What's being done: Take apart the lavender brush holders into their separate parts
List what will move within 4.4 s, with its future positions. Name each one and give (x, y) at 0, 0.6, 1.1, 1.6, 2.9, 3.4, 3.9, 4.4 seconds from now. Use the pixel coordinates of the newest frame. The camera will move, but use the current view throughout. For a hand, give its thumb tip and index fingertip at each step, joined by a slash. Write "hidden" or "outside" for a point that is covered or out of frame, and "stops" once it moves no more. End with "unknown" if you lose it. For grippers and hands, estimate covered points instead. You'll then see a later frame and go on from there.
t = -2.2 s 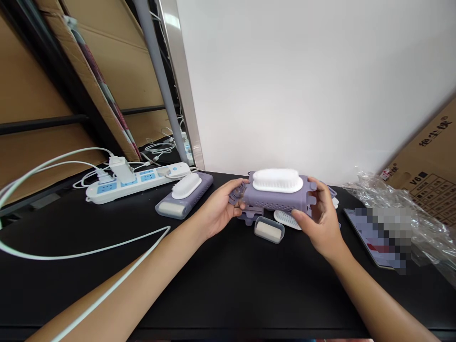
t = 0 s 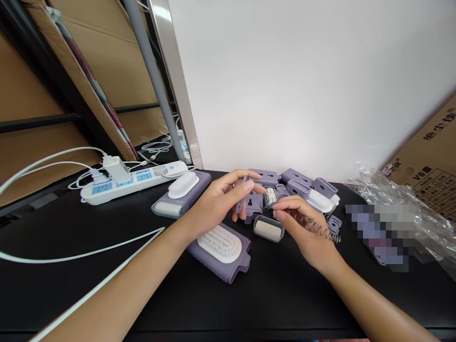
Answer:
lavender perforated holder shell: (219, 256) (219, 256) (219, 256) (219, 256) (290, 191) (279, 201) (277, 198) (261, 196)
white oval brush head: (219, 243) (219, 243) (219, 243) (219, 243) hidden hidden hidden (277, 189)
metal coil spring: (312, 225) (311, 203) (309, 188) hidden hidden hidden hidden hidden
small lavender pusher plate: (242, 196) (259, 206) (265, 208) (265, 208) hidden hidden hidden hidden
left hand: (256, 182)/(261, 179) (256, 203)/(259, 185) (254, 190)/(256, 188) (252, 185)/(255, 186) (258, 187)/(267, 184) (277, 220)/(260, 168) (265, 196)/(266, 180) (260, 185)/(259, 170)
right hand: (277, 212)/(273, 209) (290, 195)/(293, 188) (300, 191)/(296, 177) (292, 195)/(293, 180) (309, 192)/(291, 181) (303, 190)/(277, 188) (301, 192)/(278, 186) (282, 205)/(280, 182)

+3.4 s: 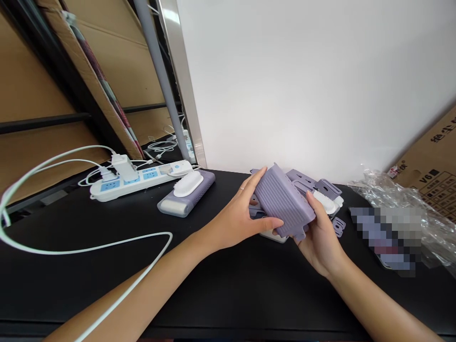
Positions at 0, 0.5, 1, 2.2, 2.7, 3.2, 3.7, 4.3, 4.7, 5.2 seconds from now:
lavender perforated holder shell: (284, 201) (282, 198) (265, 196) (296, 242) (266, 199) (267, 204) (223, 177) (231, 199) (220, 205) (220, 205)
white oval brush head: hidden hidden (282, 189) (303, 208) (286, 215) (292, 221) (293, 198) (284, 203) (270, 210) (243, 184)
left hand: (281, 220)/(265, 168) (269, 196)/(269, 180) (265, 185)/(263, 170) (290, 254)/(292, 199) (272, 226)/(261, 166) (275, 229)/(272, 172) (224, 164)/(226, 168) (237, 177)/(238, 169) (272, 221)/(277, 200) (241, 193)/(249, 173)
right hand: (307, 191)/(280, 189) (306, 193)/(282, 187) (286, 206)/(284, 182) (305, 214)/(289, 204) (274, 223)/(269, 205) (278, 228)/(274, 210) (291, 199)/(286, 197) (278, 208)/(278, 201) (268, 219)/(276, 195) (281, 207)/(287, 188)

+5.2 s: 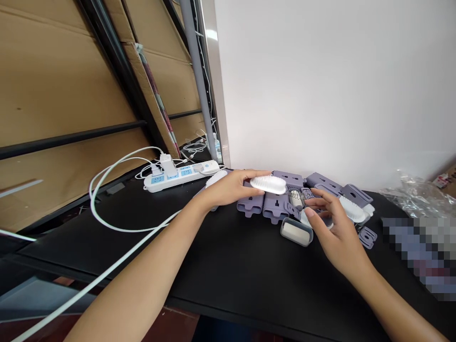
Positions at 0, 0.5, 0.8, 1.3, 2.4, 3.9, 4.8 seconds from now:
white oval brush head: (269, 184) (258, 190) stops
lavender holder with white brush: (216, 181) (216, 181) (223, 186) (234, 159) (304, 206) (267, 172) (301, 191)
translucent roller cover: (206, 201) (206, 201) (208, 205) (234, 189) (330, 211) (276, 252) (262, 224)
white ribbed roller: (207, 199) (207, 199) (209, 203) hidden (333, 209) (288, 159) (320, 203)
lavender end cap: (232, 175) (232, 175) (232, 176) (233, 140) hidden hidden hidden
left hand: (267, 193)/(273, 174) (243, 169)/(240, 159) (232, 188)/(223, 165) (246, 162)/(219, 132) (291, 222)/(303, 194) (265, 186)/(257, 156) (268, 192)/(287, 198)
right hand: (307, 209)/(312, 191) (305, 212)/(306, 194) (304, 214)/(303, 196) (305, 213)/(302, 199) (321, 206)/(310, 199) (281, 265)/(296, 264) (332, 207)/(315, 186)

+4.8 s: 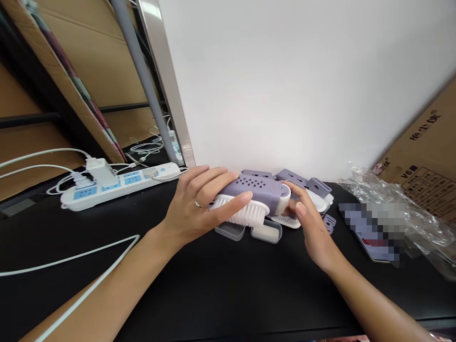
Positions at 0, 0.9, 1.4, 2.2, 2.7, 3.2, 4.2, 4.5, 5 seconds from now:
lavender holder with white brush: (248, 195) (248, 206) (242, 197) (220, 167) (210, 162) (237, 179) (232, 193) (231, 195) (225, 185)
white ribbed roller: (283, 200) (296, 217) (296, 205) (249, 218) (230, 226) stops
lavender end cap: hidden (202, 184) (199, 178) hidden hidden (264, 215) (262, 211) stops
left hand: (232, 195)/(249, 199) (241, 205)/(253, 220) (230, 195)/(249, 208) (228, 182)/(212, 149) (235, 186)/(191, 137) (237, 197)/(215, 152) (204, 164)/(197, 172) (205, 164)/(198, 177) (199, 158)/(193, 172)
right hand: (295, 203)/(280, 184) (289, 224)/(270, 201) (299, 207)/(270, 196) (244, 224)/(241, 210) (242, 227)/(239, 216) (251, 224)/(257, 195) (250, 212)/(250, 207) (253, 219)/(255, 214) (257, 217)/(258, 214)

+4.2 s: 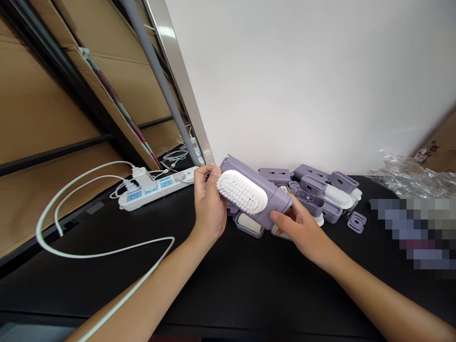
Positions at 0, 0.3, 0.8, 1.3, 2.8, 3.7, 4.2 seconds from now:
lavender holder with white brush: (248, 192) (247, 194) (241, 184) (191, 160) (209, 211) stops
lavender end cap: (279, 209) (278, 212) (279, 208) (283, 202) (285, 195) (310, 175) (291, 188)
metal coil spring: hidden hidden hidden (247, 180) (249, 189) (270, 160) (260, 186)
small lavender pusher plate: hidden hidden hidden (227, 172) (222, 188) (260, 202) (260, 202)
left hand: (220, 166)/(215, 174) (221, 166)/(216, 178) (214, 160)/(211, 174) (164, 151)/(171, 154) (230, 163)/(239, 171) (242, 175)/(245, 169) (245, 183)/(245, 162)
right hand: (267, 210)/(267, 205) (271, 217)/(272, 211) (274, 215)/(275, 211) (279, 204)/(277, 202) (282, 209)/(280, 187) (301, 188)/(309, 167) (286, 200)/(291, 178)

